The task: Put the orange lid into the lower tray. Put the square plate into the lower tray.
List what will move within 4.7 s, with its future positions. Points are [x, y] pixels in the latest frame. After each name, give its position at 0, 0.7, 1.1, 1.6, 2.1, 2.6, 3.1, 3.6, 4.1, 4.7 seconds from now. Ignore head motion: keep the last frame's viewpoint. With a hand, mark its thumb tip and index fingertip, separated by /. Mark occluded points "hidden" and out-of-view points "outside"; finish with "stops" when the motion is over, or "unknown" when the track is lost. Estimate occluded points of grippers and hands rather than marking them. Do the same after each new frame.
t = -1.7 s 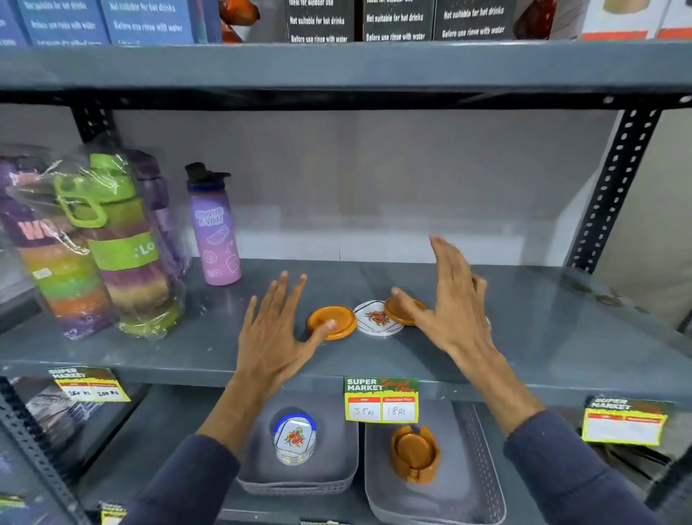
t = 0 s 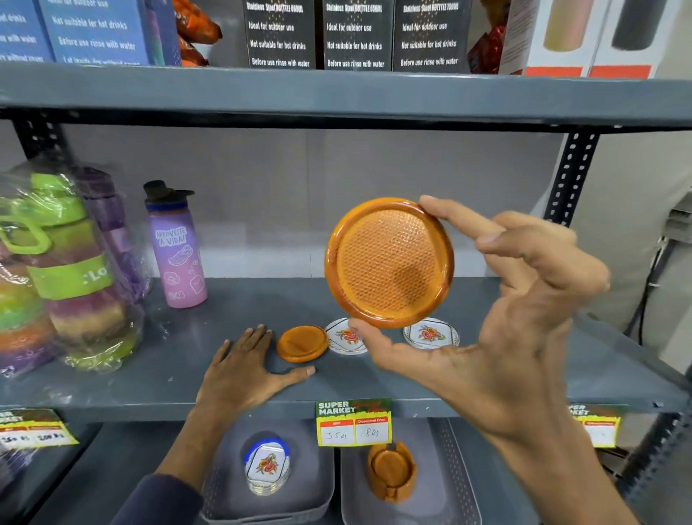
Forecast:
round orange lid: [389, 262] [410, 489] [389, 461] stops
white floral square-pattern plate: [430, 334] [430, 334] [430, 334] [430, 334] [430, 334] [430, 335] [430, 292] [460, 263] [336, 434] [263, 480]
right hand: [367, 312]/[473, 238] outside/[426, 465] [378, 475]/[393, 443] [383, 464]/[391, 445] [446, 377]/[459, 355] [409, 344]/[451, 306] [406, 324]/[463, 274] [417, 341]/[554, 256] outside/[377, 408] [253, 506]/[268, 470]

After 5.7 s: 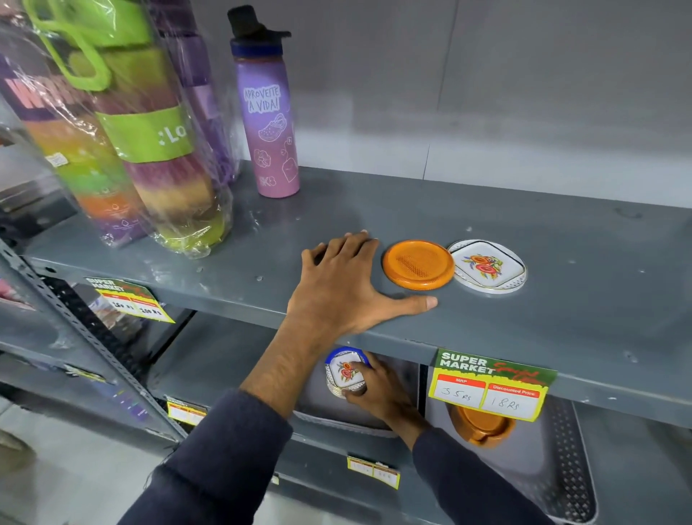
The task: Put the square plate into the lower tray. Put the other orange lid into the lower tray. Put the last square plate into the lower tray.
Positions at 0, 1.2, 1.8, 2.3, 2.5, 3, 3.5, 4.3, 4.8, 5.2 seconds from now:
round orange lid: [417, 264] [417, 264] [431, 257] [487, 300] [523, 327] outside [535, 470] [483, 411] [499, 425] [499, 425]
right hand: [341, 393]/[352, 361] [458, 291]/[520, 208] [411, 283]/[466, 200] unknown

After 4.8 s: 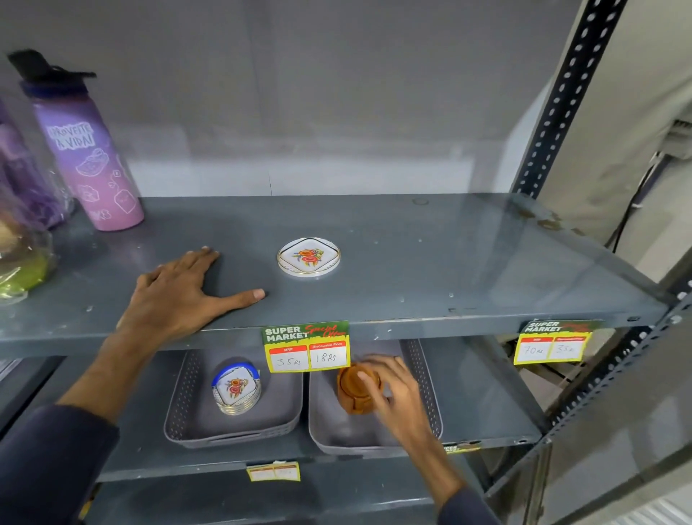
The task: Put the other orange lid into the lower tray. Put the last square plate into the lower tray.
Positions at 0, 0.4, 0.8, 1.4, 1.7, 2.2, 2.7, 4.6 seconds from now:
white floral square-pattern plate: [308, 257] [308, 257] [308, 257] [275, 149] [258, 100] [196, 316] [214, 415] [219, 377]
left hand: [258, 290]/[218, 251] [257, 291]/[217, 248] [257, 291]/[215, 246] [258, 290]/[214, 244] [258, 289]/[214, 244] [229, 283]/[198, 254] [258, 293]/[215, 252] [259, 291]/[222, 251]
right hand: [362, 372]/[361, 359] [344, 243]/[355, 213] [287, 276]/[324, 213] [246, 239]/[328, 92] [221, 227]/[355, 43] [198, 412]/[239, 270] [211, 449]/[220, 407] [337, 413]/[347, 375]

